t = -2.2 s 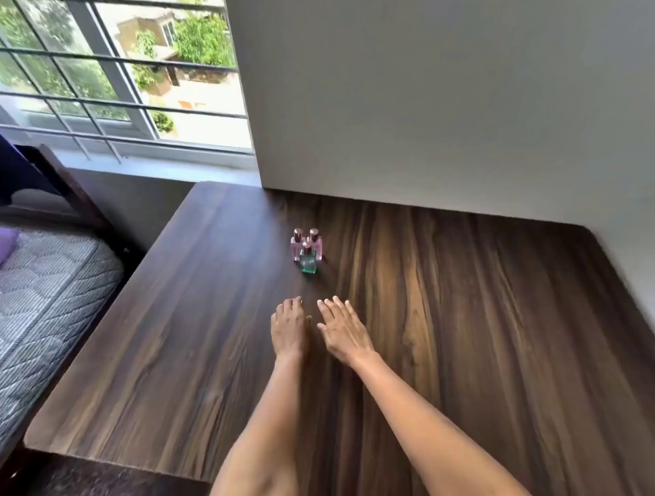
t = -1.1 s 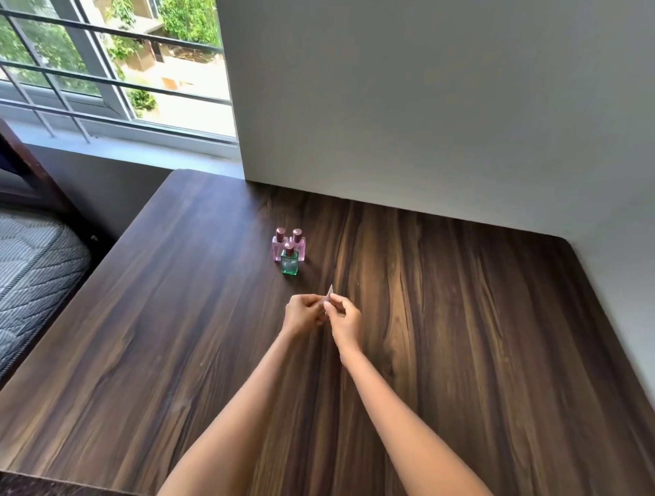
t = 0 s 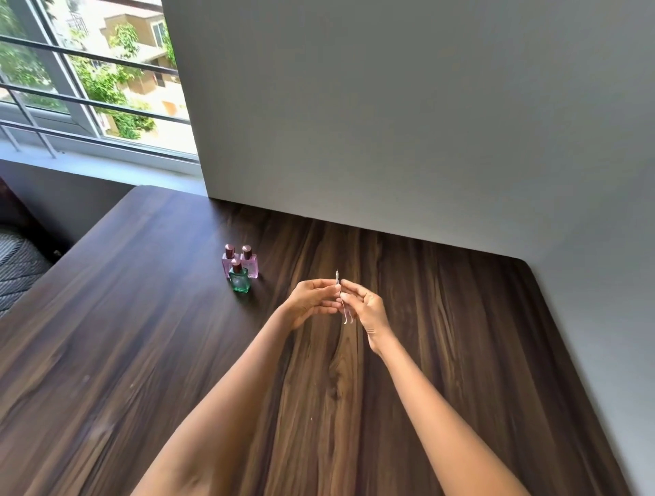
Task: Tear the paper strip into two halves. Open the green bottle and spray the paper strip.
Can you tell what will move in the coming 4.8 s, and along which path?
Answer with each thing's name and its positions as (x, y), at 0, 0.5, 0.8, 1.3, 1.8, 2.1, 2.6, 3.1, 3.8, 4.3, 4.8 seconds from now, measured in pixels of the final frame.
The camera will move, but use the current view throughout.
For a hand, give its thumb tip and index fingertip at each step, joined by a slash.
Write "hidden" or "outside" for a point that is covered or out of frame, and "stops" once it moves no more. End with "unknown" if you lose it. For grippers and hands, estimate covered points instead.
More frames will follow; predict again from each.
green perfume bottle: (239, 280) (239, 280) (239, 280) (239, 280) (239, 280) (239, 280) (239, 280) (239, 280) (240, 280) (277, 289) (353, 301)
rose-gold bottle cap: (236, 265) (236, 265) (236, 265) (236, 265) (236, 265) (236, 265) (236, 265) (236, 265) (238, 266) (281, 271) (366, 288)
white paper strip: (343, 302) (341, 301) (339, 305) (318, 302) (327, 299) (318, 292) (243, 327) (213, 325) (200, 341) stops
white paper strip: hidden hidden (351, 302) (352, 286) (354, 264) (352, 264) (285, 309) (238, 325) (222, 307) (263, 287) hidden
left hand: (340, 288)/(343, 288) (336, 287)/(340, 285) (337, 289)/(342, 289) (336, 279)/(340, 276) (332, 272)/(329, 269) (323, 274)/(323, 270) (244, 311)/(245, 313) (217, 308)/(210, 309) (223, 296)/(229, 290) (276, 294)/(272, 281) (353, 310)/(347, 296)
right hand: (343, 294)/(341, 281) (342, 290)/(339, 278) (345, 287)/(341, 279) (343, 280)/(344, 284) (336, 271)/(339, 272) (339, 266)/(335, 271) (289, 308)/(280, 296) (238, 319)/(238, 305) (233, 279)/(245, 269) (275, 287)/(284, 275) (355, 286)/(365, 290)

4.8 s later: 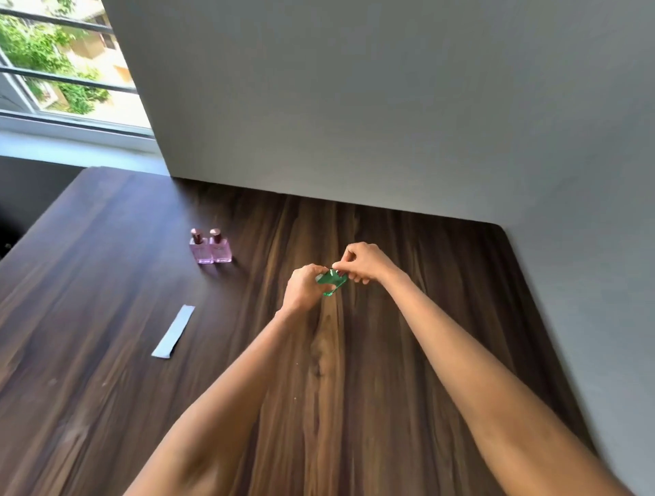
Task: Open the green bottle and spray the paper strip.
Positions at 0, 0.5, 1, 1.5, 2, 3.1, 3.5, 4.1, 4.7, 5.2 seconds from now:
green perfume bottle: (332, 279) (381, 285) (385, 283) (393, 277) (407, 260) (382, 234) (384, 234) (382, 231) (406, 232) (412, 237)
rose-gold bottle cap: (343, 266) (414, 265) (422, 298) hidden hidden hidden hidden hidden hidden (415, 302)
white paper strip: hidden hidden hidden (375, 296) (375, 260) (338, 234) (340, 236) (338, 236) (357, 251) (370, 251)
left hand: (332, 289)/(325, 275) (381, 290)/(376, 279) (387, 286)/(376, 275) (395, 277)/(386, 271) (372, 243)/(372, 243) (330, 216)/(329, 217) (331, 217)/(331, 218) (329, 217)/(329, 218) (350, 235)/(350, 238) (363, 236)/(363, 239)
right hand: (332, 265)/(343, 268) (411, 270)/(406, 261) (415, 303)/(420, 283) (392, 291)/(412, 258) (395, 258)/(406, 231) (371, 244)/(379, 211) (374, 243)/(384, 205) (372, 239)/(380, 205) (395, 223)/(409, 214) (399, 234)/(413, 210)

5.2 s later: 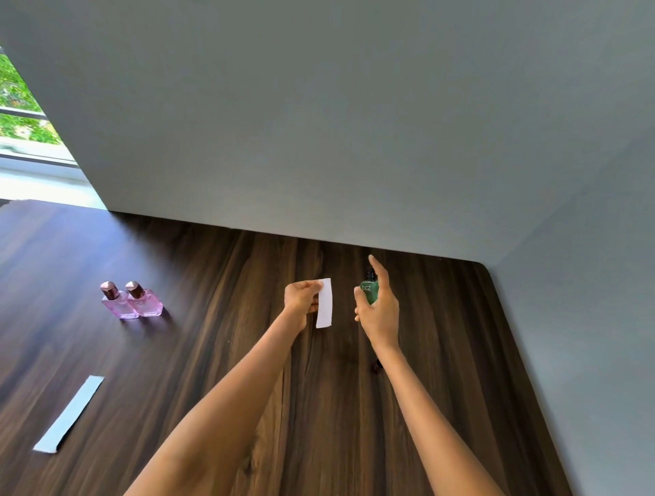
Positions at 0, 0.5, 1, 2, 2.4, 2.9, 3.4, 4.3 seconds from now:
green perfume bottle: (369, 291) (359, 284) (372, 292) (347, 281) stops
rose-gold bottle cap: (377, 366) (377, 366) (377, 366) (377, 366) (377, 366) (377, 342) (361, 258) (350, 272)
white paper strip: (324, 304) (315, 292) (341, 323) (337, 314) stops
left hand: (319, 284)/(319, 286) (310, 274)/(309, 277) (332, 301)/(332, 305) (333, 288)/(326, 285) (347, 343)/(341, 322) (343, 342)/(337, 317) (335, 291)/(332, 264) (340, 281)/(342, 268)
right hand: (355, 288)/(371, 260) (342, 283)/(356, 258) (371, 280)/(380, 271) (339, 287)/(348, 263) (368, 329)/(385, 328) (371, 336)/(380, 329) (351, 262)/(364, 254) (349, 284)/(351, 266)

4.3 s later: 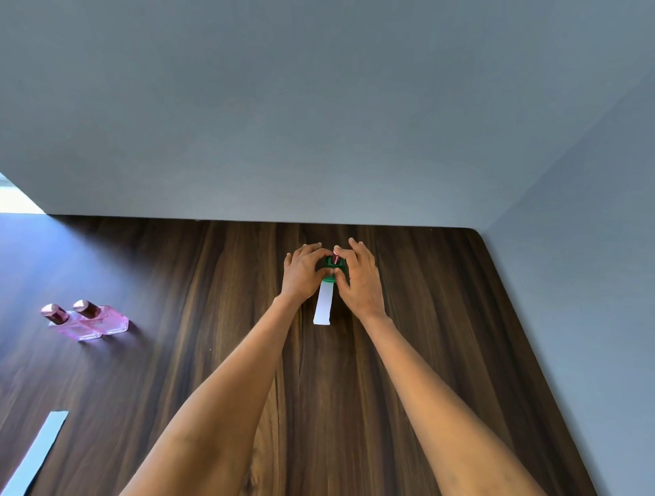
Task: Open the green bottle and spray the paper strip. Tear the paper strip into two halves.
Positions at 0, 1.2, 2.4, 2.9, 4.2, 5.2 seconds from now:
white paper strip: (36, 454) (36, 454) (35, 453) (85, 453) (145, 387) (92, 405)
left hand: (327, 267)/(328, 252) (329, 270)/(329, 257) (72, 425)/(38, 423) (99, 400)/(91, 411) (148, 350)/(162, 343) (112, 367)/(116, 371)
right hand: (337, 270)/(337, 250) (351, 265)/(343, 252) (80, 429)/(94, 422) (97, 425)/(105, 410) (152, 351)/(162, 346) (163, 350)/(171, 344)

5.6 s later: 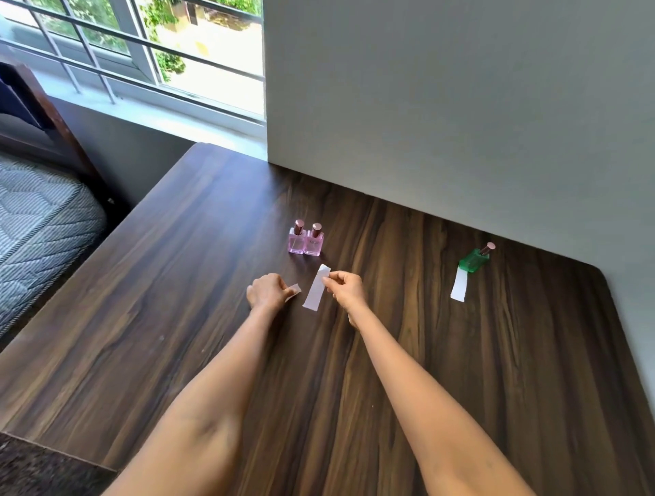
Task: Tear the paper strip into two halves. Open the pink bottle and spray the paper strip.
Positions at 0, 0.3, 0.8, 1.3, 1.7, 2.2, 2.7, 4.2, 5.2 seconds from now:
pink perfume bottle: (314, 242) (314, 242) (314, 242) (326, 249) (371, 264) (410, 287) (429, 296) (469, 278) (455, 262)
rose-gold bottle cap: (316, 229) (316, 229) (316, 229) (329, 238) (381, 254) (424, 278) (474, 297) hidden hidden
white paper strip: (292, 292) (278, 301) stops
white paper strip: (317, 287) (312, 289) (299, 275) (309, 277) (371, 277) hidden hidden (452, 284) (410, 253)
left hand: (296, 287)/(284, 293) (305, 266)/(304, 270) (295, 267)/(306, 263) (318, 272)/(314, 258) (375, 274)/(369, 267) (415, 293)/(405, 288) (426, 301)/(425, 299) (439, 263)/(437, 262) (396, 235)/(389, 232)
right hand: (325, 280)/(325, 279) (321, 276)/(322, 274) (324, 249)/(327, 233) (325, 249)/(329, 241) (371, 267)/(373, 258) (417, 278)/(421, 276) (466, 307)/(465, 302) (459, 272)/(464, 248) (438, 267)/(450, 235)

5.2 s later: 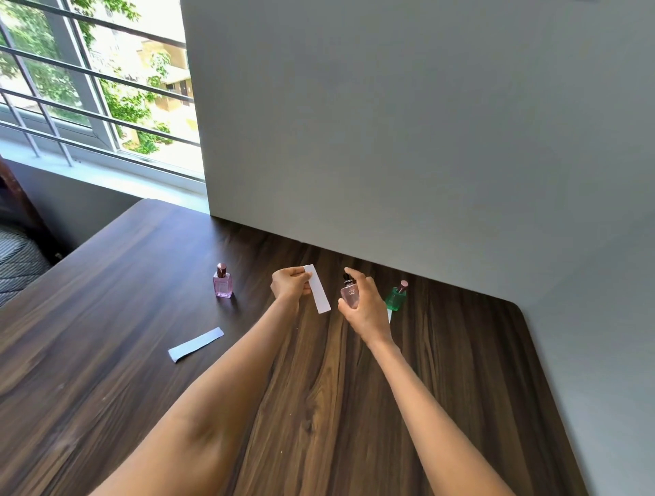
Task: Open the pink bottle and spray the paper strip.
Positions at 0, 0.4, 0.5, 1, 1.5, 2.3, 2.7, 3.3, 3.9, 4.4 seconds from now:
pink perfume bottle: (350, 294) (355, 289) (355, 287) (352, 283) (354, 286) (368, 285) (354, 278) (352, 283) stops
white paper strip: (317, 288) (314, 288) (311, 288) (311, 290) (328, 291) (345, 309) stops
left hand: (308, 274)/(304, 271) (305, 272)/(301, 271) (303, 272)/(299, 271) (304, 275)/(300, 274) (322, 279)/(318, 278) (345, 291)/(344, 295) (343, 291)/(337, 288) (343, 294)/(335, 288) (366, 340)/(358, 323) (370, 358)/(360, 339)
right hand: (338, 300)/(347, 270) (345, 295)/(349, 265) (345, 293)/(349, 266) (342, 287)/(349, 255) (343, 291)/(346, 266) (365, 279)/(371, 271) (352, 280)/(356, 271) (348, 288)/(352, 269) (392, 339)/(403, 327) (386, 362)/(394, 357)

